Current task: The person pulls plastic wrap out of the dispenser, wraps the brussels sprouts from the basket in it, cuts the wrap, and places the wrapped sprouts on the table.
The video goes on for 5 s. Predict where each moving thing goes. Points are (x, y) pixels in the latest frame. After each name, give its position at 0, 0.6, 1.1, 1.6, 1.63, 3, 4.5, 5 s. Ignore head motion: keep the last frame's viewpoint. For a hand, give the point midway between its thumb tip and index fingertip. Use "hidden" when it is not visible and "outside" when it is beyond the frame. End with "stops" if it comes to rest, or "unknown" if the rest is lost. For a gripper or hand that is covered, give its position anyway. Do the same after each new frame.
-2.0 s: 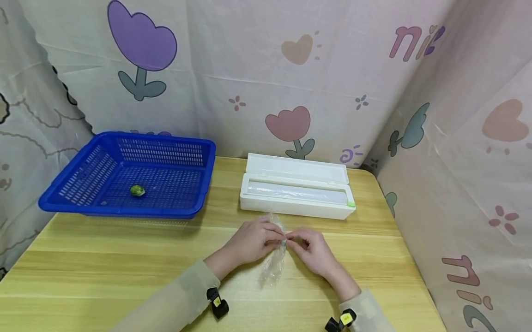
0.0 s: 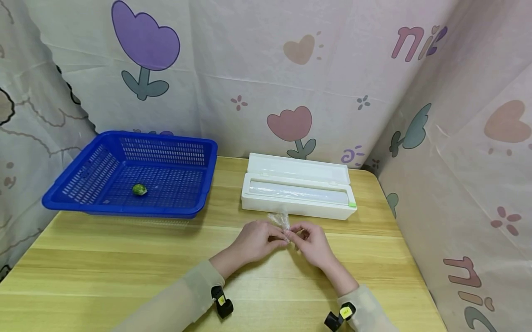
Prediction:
brussels sprout in plastic wrap: (285, 231) (284, 231) (283, 233) (286, 236) (286, 236) (288, 243) (286, 236) (284, 237)
right hand: (281, 236) (282, 233) (279, 237) (281, 241) (281, 241) (281, 251) (281, 240) (279, 239)

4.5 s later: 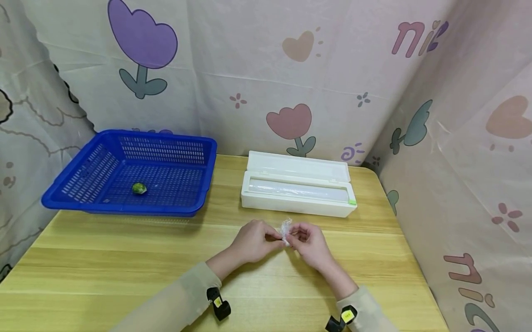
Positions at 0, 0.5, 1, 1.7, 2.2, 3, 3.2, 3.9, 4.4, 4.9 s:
brussels sprout in plastic wrap: (286, 234) (284, 236) (284, 242) (282, 241) (282, 247) stops
right hand: (281, 238) (279, 237) (279, 243) (277, 245) (276, 252) stops

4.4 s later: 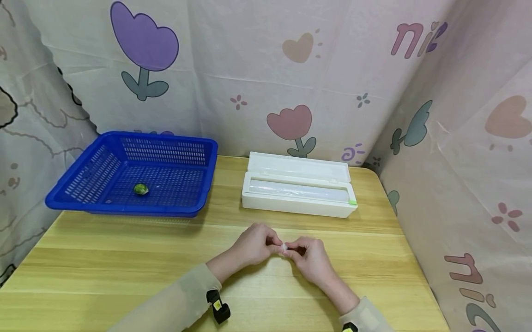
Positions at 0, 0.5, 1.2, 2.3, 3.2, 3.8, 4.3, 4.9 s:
brussels sprout in plastic wrap: (284, 247) (283, 247) (284, 246) (295, 238) (333, 231) (373, 226) stops
left hand: (279, 252) (278, 251) (280, 244) (288, 243) (280, 243) (277, 247) (277, 249) (277, 252)
right hand: (278, 254) (279, 254) (277, 251) (287, 243) (329, 235) (371, 228) stops

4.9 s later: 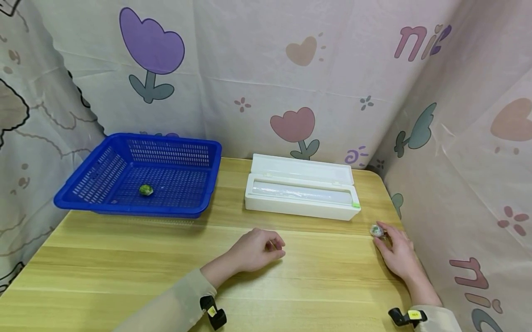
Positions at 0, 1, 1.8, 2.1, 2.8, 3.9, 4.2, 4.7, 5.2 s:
left hand: (279, 254) (277, 249) (265, 213) (260, 198) (257, 191) (256, 197) (256, 195) (254, 193) (256, 185)
right hand: (375, 231) (373, 227) (358, 215) (351, 210) (340, 206) (341, 205) (341, 206) (342, 200) (344, 195)

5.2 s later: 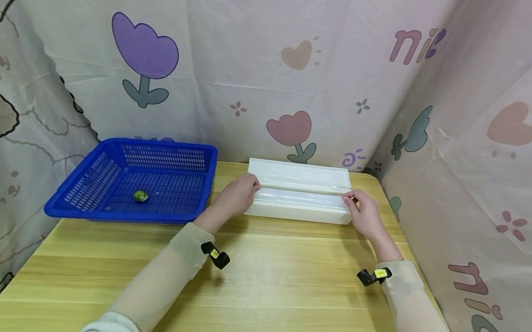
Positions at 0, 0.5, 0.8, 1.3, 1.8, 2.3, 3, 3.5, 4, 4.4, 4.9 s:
clear plastic wrap sheet: (300, 196) (300, 195) (301, 195) (301, 194) (301, 194) (301, 194) (303, 190) (304, 187) (306, 184) (306, 181) (307, 179)
left hand: (253, 190) (253, 186) (257, 187) (257, 187) (255, 184) (255, 183) (254, 177) (254, 171) (254, 166) (254, 163) (253, 158)
right hand: (341, 199) (341, 197) (340, 198) (342, 197) (342, 197) (344, 195) (349, 190) (354, 184) (359, 180) (363, 177) (369, 171)

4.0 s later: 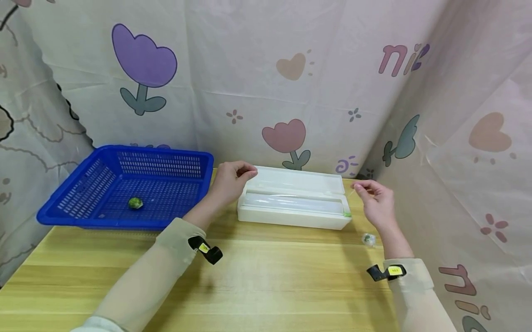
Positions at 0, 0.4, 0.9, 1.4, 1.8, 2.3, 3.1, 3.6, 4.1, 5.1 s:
clear plastic wrap sheet: (301, 189) (301, 187) (302, 184) (303, 182) (304, 180) (304, 179) (307, 177) (308, 177) (310, 178) (313, 192)
left hand: (251, 172) (251, 168) (250, 163) (250, 159) (250, 155) (249, 151) (249, 147) (248, 146) (248, 145) (245, 173)
right hand: (352, 185) (356, 182) (361, 176) (365, 171) (369, 168) (374, 165) (384, 164) (388, 163) (395, 163) (407, 188)

